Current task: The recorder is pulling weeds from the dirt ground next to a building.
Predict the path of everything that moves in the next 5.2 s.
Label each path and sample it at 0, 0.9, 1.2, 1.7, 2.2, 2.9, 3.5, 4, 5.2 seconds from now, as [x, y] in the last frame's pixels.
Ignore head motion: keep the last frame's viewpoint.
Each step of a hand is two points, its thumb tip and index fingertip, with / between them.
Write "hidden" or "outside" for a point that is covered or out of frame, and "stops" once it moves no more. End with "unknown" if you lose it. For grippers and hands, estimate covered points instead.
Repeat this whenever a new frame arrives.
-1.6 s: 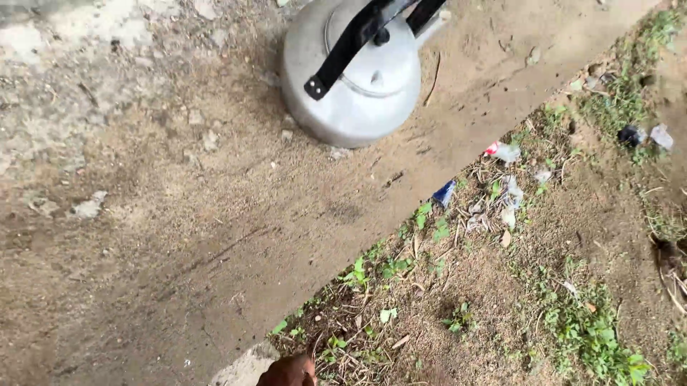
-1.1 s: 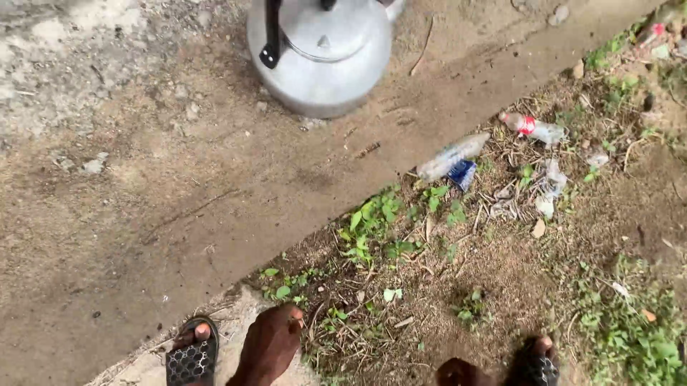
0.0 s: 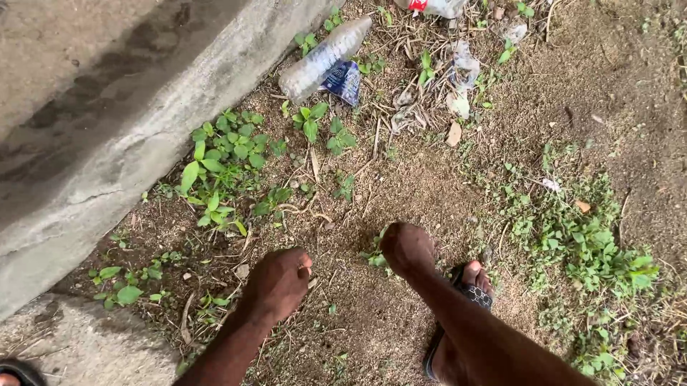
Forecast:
small leafy weed tuft: [376, 253] [368, 264] [331, 287] [347, 274] stops
left hand: [302, 276]/[304, 268] [310, 259]/[315, 252] [316, 258]/[319, 254] [305, 255]/[309, 252] [304, 248]/[307, 245] [277, 74]/[304, 57] [272, 88]/[259, 72] [284, 56]/[260, 46] [271, 65]/[252, 41]
right hand: [390, 237]/[392, 251] [374, 240]/[375, 254] [331, 284]/[338, 286] [398, 257]/[409, 273] [390, 257]/[399, 272] [313, 267]/[307, 271] [301, 281]/[296, 283] [287, 260]/[285, 263] [291, 182]/[298, 198]

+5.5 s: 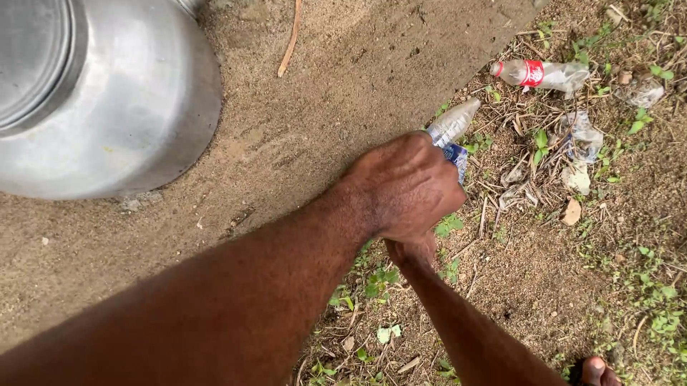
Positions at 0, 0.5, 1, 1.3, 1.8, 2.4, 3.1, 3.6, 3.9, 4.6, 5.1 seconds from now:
small dark green weed sprig: [450, 270] [450, 270] [450, 270] [450, 270] [450, 270] [455, 258] hidden hidden hidden [437, 307] [437, 307]
dark green broadleaf weed: [449, 225] [449, 225] [449, 225] [449, 225] [449, 225] [449, 225] [449, 225] [449, 225] [449, 225] [449, 191] hidden
bright green broadleaf seedling: [424, 218] [424, 218] [424, 218] [424, 218] [424, 218] [424, 218] [424, 218] [424, 218] [424, 218] [424, 218] [419, 193]
left hand: [427, 249]/[404, 203] [413, 216]/[402, 205] [417, 212]/[403, 186] [424, 200]/[409, 187] [428, 193]/[408, 182] [433, 195]/[415, 185] [430, 196]/[410, 193] [415, 227]/[404, 216] [423, 187]/[407, 178] [410, 215]/[409, 209] [403, 204]/[396, 193]
right hand: [382, 231]/[386, 244] [361, 233]/[364, 237] [377, 254]/[381, 259] [393, 266]/[386, 272] [380, 332]/[386, 326] [456, 265]/[458, 272] [460, 272]/[459, 283] [447, 316]/[443, 316] [449, 326]/[436, 314] [439, 198]/[441, 211] [443, 213]/[440, 224]

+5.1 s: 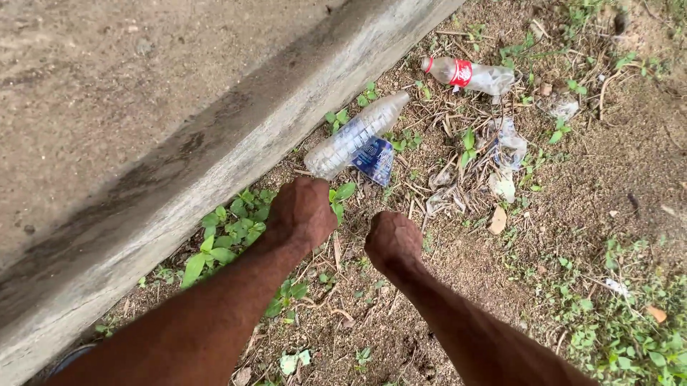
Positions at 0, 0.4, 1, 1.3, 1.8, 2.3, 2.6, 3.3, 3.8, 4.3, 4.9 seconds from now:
dark green broadleaf weed: hidden hidden hidden [372, 377] outside hidden hidden hidden hidden hidden hidden
bright green broadleaf seedling: [340, 198] hidden hidden hidden [301, 313] outside stops
left hand: [327, 212]/[318, 197] [331, 198]/[332, 189] [319, 187]/[313, 193] [328, 196]/[326, 206] [327, 329]/[316, 330] [334, 284]/[335, 279] [331, 260]/[335, 250] [322, 247]/[324, 239] [316, 250]/[319, 246] [310, 261]/[310, 254] [280, 231]/[275, 214]
right hand: [383, 225]/[379, 239] [366, 258]/[371, 269] [342, 328]/[342, 334] [360, 347]/[359, 356] [362, 366]/[362, 374] [375, 274]/[376, 285] [377, 265]/[374, 279] [359, 311]/[360, 312] [423, 226]/[420, 234] [434, 232]/[438, 246] [301, 329]/[304, 318]

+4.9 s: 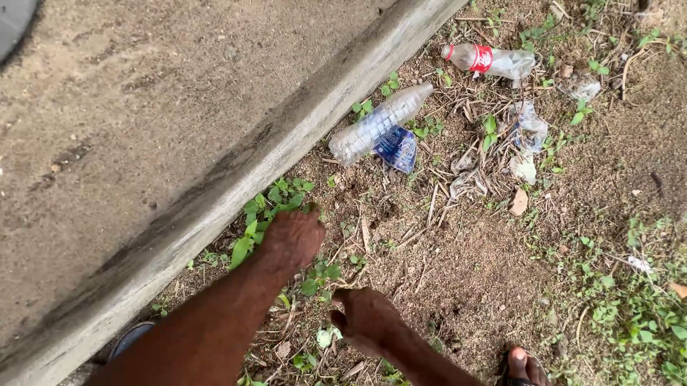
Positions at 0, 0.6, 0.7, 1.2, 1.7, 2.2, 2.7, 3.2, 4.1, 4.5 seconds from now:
round-leaved weed clump: [279, 199] [292, 197] [294, 202] [314, 286] [297, 359] stops
weed with long pointed leaves: [247, 242] [247, 242] [247, 242] [247, 242] [247, 242] [247, 251] [248, 259] [246, 248] [257, 290] [257, 290]
left hand: [307, 231]/[301, 216] [283, 213]/[280, 216] [289, 210]/[284, 215] [311, 307]/[300, 302] [290, 223]/[283, 223] [278, 211]/[274, 213] [303, 258]/[302, 261] [290, 288]/[290, 276] [248, 263]/[241, 263] [241, 270]/[236, 277]
right hand: [330, 316]/[331, 307] [332, 320]/[328, 316] [331, 322]/[328, 316] [350, 304]/[346, 303] [335, 298]/[332, 296] [330, 304]/[324, 300] [343, 296]/[340, 296] [330, 284]/[326, 286] [296, 280]/[292, 282] [292, 285]/[287, 292]

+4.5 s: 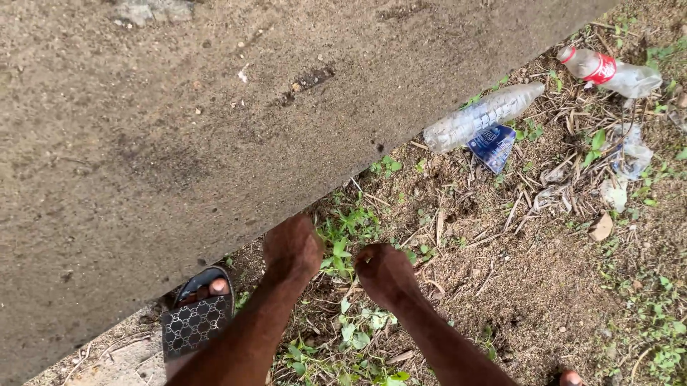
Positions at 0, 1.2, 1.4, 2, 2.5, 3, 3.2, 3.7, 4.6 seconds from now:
weed with long pointed leaves: [338, 257] [331, 255] [344, 262] [385, 286] stops
left hand: [311, 233]/[305, 238] [314, 232]/[298, 229] [307, 226]/[298, 225] [326, 296]/[322, 290] [339, 243]/[326, 246] [356, 221]/[335, 216] [347, 225]/[339, 213] [346, 219]/[343, 224] [340, 224]/[328, 218]
right hand: [359, 258]/[352, 263] [335, 268]/[347, 268] [368, 274]/[369, 279] [358, 219]/[369, 236] [348, 228]/[368, 241] [363, 252]/[376, 265] [377, 227]/[378, 239] [371, 205]/[375, 213] [381, 251]/[386, 251]

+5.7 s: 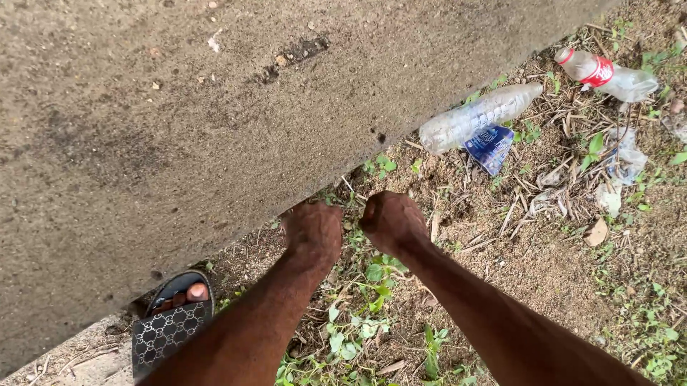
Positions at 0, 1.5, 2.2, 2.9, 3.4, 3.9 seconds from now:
left hand: [325, 240]/[318, 226] [614, 192]/[625, 155] [546, 167]/[505, 153] [545, 153]/[509, 145] [536, 170]/[487, 155] [540, 174]/[504, 155]
right hand: [366, 219]/[366, 223] [378, 313]/[375, 309] [357, 282]/[356, 292] [343, 253]/[353, 259] [347, 267]/[349, 269] [331, 262]/[336, 275]

